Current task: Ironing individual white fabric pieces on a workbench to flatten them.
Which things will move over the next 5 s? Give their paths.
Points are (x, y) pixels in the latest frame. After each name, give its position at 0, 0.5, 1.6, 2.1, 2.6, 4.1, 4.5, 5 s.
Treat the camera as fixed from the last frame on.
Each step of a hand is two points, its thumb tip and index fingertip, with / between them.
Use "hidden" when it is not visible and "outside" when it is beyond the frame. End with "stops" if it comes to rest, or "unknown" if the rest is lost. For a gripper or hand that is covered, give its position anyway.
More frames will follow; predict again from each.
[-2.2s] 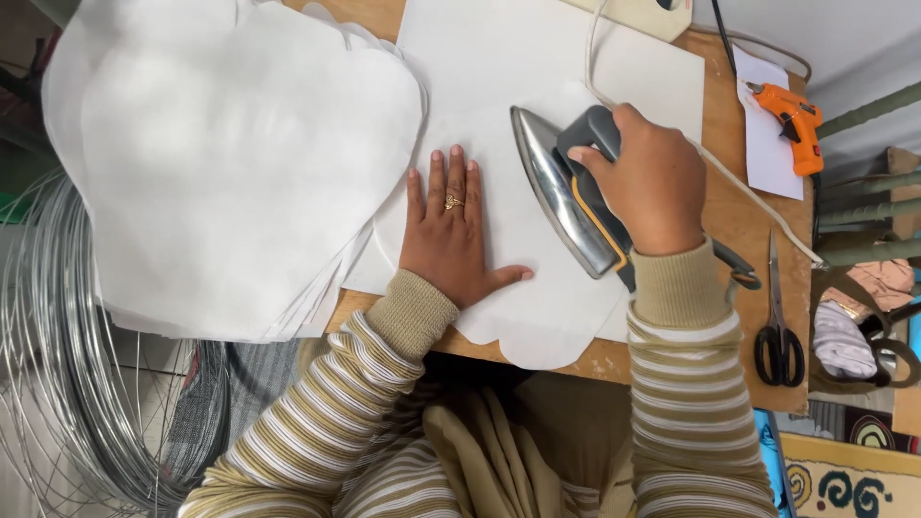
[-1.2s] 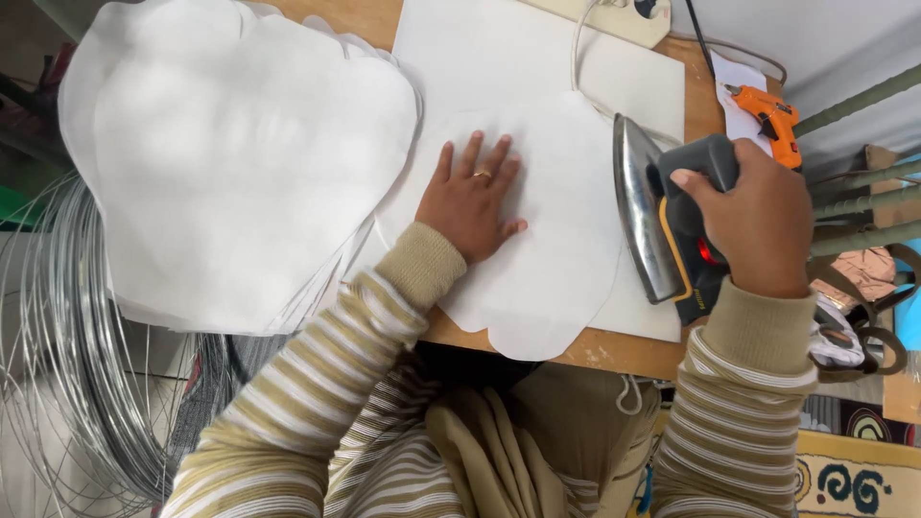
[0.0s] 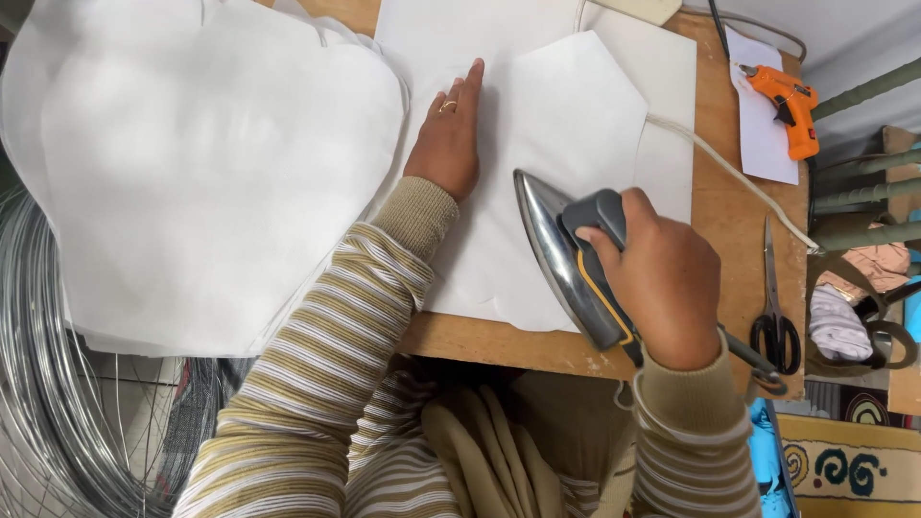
grey and chrome clothes iron: (587, 263) (650, 353) (619, 172) (704, 218) (813, 269) (818, 304) (812, 290) (605, 209)
white petal-shaped fabric piece: (535, 180) (535, 197) (507, 249) (530, 243) (536, 243) hidden (554, 203) (519, 222)
left hand: (438, 149)/(475, 64) (504, 163)/(511, 110) (520, 267)/(476, 157) (522, 255)/(496, 140) (577, 145)/(616, 118) unknown
right hand: (584, 231)/(634, 233) (655, 322)/(672, 306) (613, 123)/(666, 130) (724, 177)/(760, 178) (867, 280)/(881, 282) (863, 322)/(882, 328) (863, 310)/(878, 304) (600, 188)/(645, 166)

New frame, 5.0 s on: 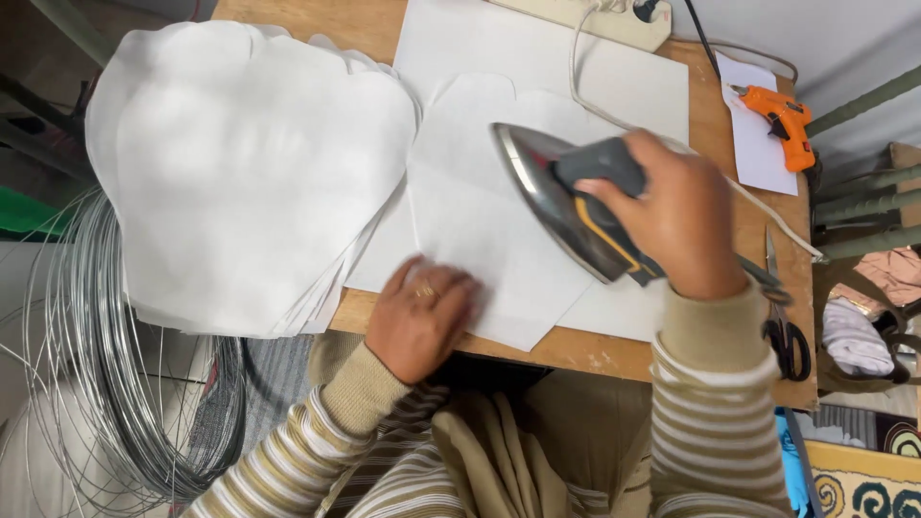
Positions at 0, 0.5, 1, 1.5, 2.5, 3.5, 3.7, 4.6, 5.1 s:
grey and chrome clothes iron: (587, 201) (527, 208) (567, 202) (619, 188) (537, 166) (506, 179) (513, 182) (557, 219) (591, 211)
left hand: (479, 308)/(474, 284) (470, 280)/(442, 225) (467, 281)/(442, 222) (461, 287)/(454, 246) (472, 286)/(449, 233) (472, 282)/(448, 230) (474, 284)/(449, 231) (507, 243)/(457, 183) (506, 241)/(456, 182)
right hand: (581, 182)/(621, 161) (516, 184)/(533, 163) (562, 177)/(584, 152) (602, 151)/(650, 147) (523, 125)/(556, 108) (483, 146)/(538, 139) (488, 147)/(540, 138) (538, 184)/(592, 179) (580, 170)/(634, 164)

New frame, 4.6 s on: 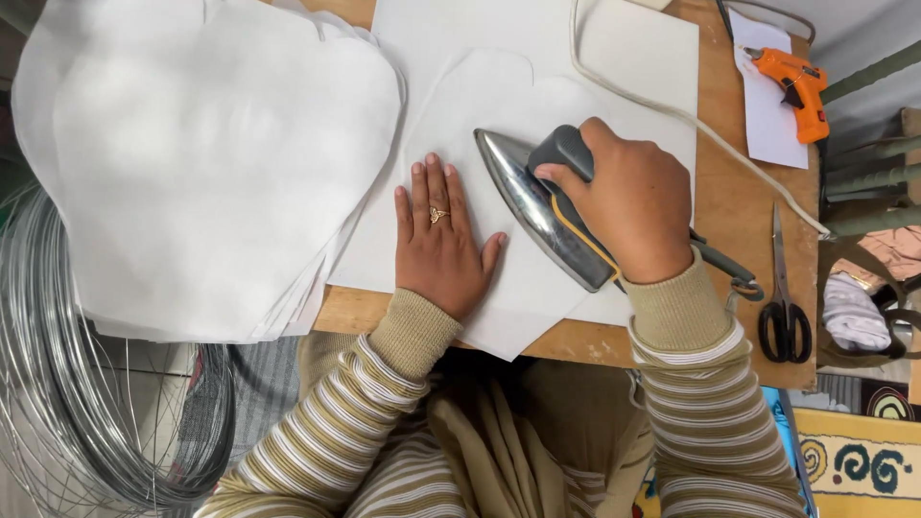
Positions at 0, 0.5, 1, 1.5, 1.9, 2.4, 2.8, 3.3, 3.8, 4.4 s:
grey and chrome clothes iron: (558, 206) (594, 195) (635, 191) (629, 181) (595, 190) (669, 197) (589, 199) (695, 194) (567, 206) (563, 159)
white petal-shaped fabric piece: (515, 199) (515, 199) (515, 199) (515, 199) (515, 199) (515, 199) (515, 199) (526, 215) (531, 243) (527, 235)
left hand: (504, 231)/(449, 166) (503, 229)/(448, 165) (503, 230)/(450, 165) (506, 232)/(452, 165) (504, 231)/(450, 164) (504, 231)/(452, 164) (504, 232)/(451, 164) (518, 258)/(468, 177) (503, 235)/(453, 167) (505, 236)/(462, 163)
right hand: (538, 167)/(598, 161) (583, 149)/(643, 143) (626, 143)/(689, 150) (618, 136)/(657, 131) (580, 149)/(635, 143) (657, 152)/(708, 155) (576, 161)/(633, 149) (690, 144)/(740, 158) (558, 173)/(588, 150) (546, 113)/(605, 112)

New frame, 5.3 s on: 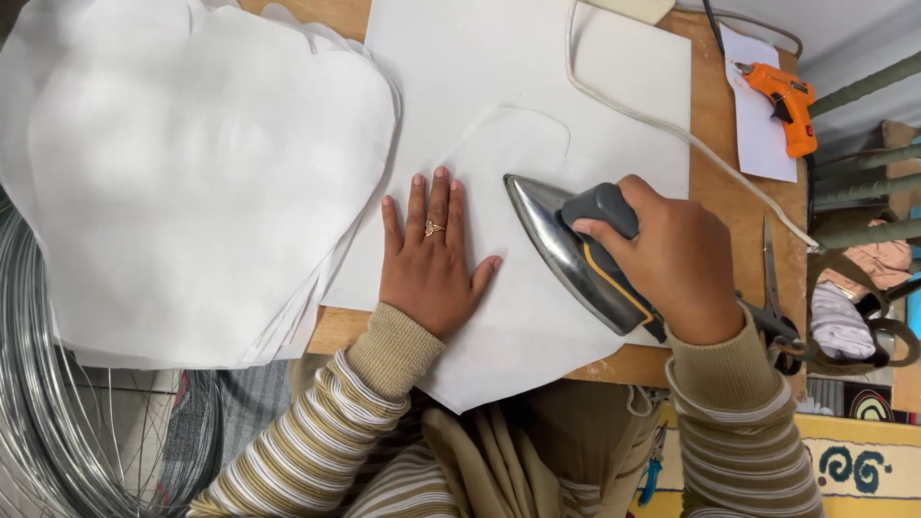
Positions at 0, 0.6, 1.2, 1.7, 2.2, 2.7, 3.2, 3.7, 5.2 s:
grey and chrome clothes iron: (590, 252) (638, 216) (609, 225) (567, 205) (608, 199) (614, 235) (612, 205) (633, 240) (587, 220)
white petal-shaped fabric piece: (521, 259) (521, 259) (515, 287) stops
left hand: (501, 254)/(455, 181) (503, 253)/(455, 179) (492, 321)/(486, 226) (493, 323)/(494, 229) (495, 326)/(492, 229) (494, 327)/(489, 230) (495, 323)/(483, 228) (496, 309)/(465, 225) (495, 309)/(480, 217)
right hand: (579, 222)/(636, 221) (629, 168)/(695, 192) (599, 191)/(646, 188) (549, 174)/(605, 163) (590, 167)/(665, 172) (606, 206)/(650, 203) (597, 174)/(664, 180) (624, 202)/(655, 194) (576, 174)/(638, 187)

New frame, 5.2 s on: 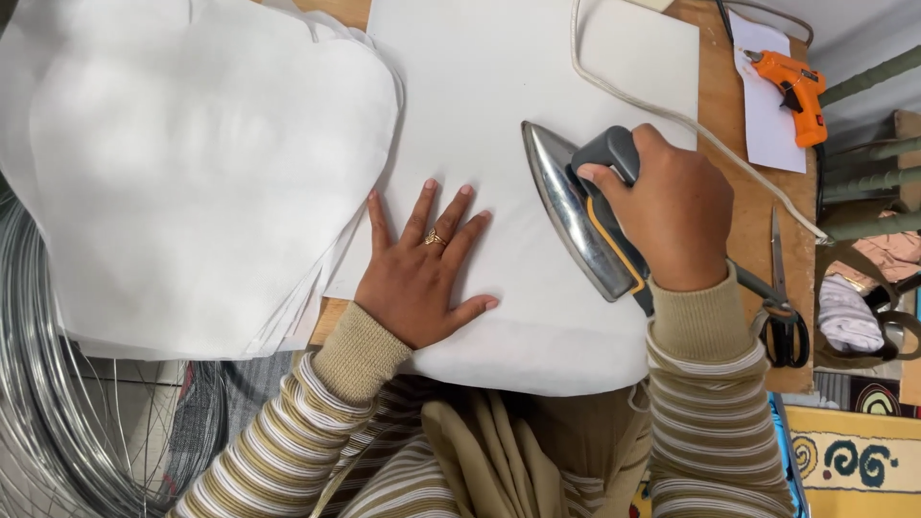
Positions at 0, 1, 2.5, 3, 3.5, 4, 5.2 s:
grey and chrome clothes iron: (593, 213) (573, 234) (609, 191) (608, 160) (663, 187) (758, 230) (569, 262)
white petal-shaped fabric piece: (521, 273) (521, 273) (518, 204) (512, 196) (522, 200) (548, 185) (561, 189)
left hand: (500, 302)/(486, 209) (505, 300)/(477, 199) (516, 216)/(482, 128) (505, 205)/(480, 133) (511, 220)/(496, 143) (562, 212)/(524, 143) (521, 133)/(544, 96)
right hand: (582, 166)/(646, 179) (561, 198)/(617, 195) (607, 150)/(649, 136) (597, 108)/(656, 118) (661, 139)/(716, 164) (764, 183)/(814, 201) (547, 281)/(598, 254)

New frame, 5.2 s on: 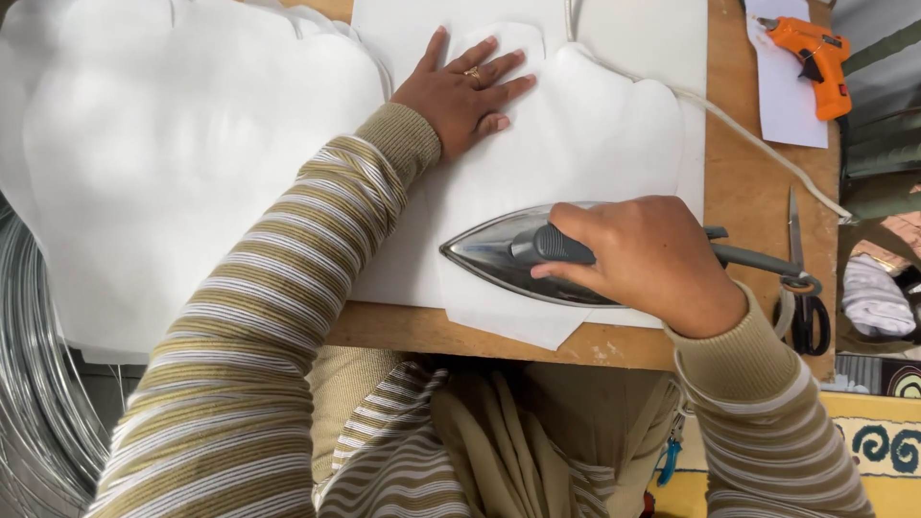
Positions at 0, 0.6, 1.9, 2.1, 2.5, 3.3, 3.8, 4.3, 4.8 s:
grey and chrome clothes iron: (558, 253) (678, 296) (567, 226) (568, 234) (560, 238) (592, 279) (566, 205) (567, 247) (775, 260)
white petal-shaped fabric piece: (554, 176) (510, 123) (503, 116) stops
left hand: (509, 119)/(533, 79) (487, 122)/(466, 39) (484, 92)/(501, 51) (484, 91)/(501, 52) (484, 93)/(500, 52) (485, 94)/(501, 54) (481, 83)/(503, 53) (480, 90)/(501, 56) (524, 175)/(516, 156)
right hand: (536, 274)/(587, 244) (684, 320)/(706, 278) (546, 274)/(590, 227) (529, 274)/(591, 240) (512, 260)/(591, 243) (559, 298)/(607, 272) (528, 212)/(607, 197) (526, 270)/(593, 252) (819, 270)/(863, 258)

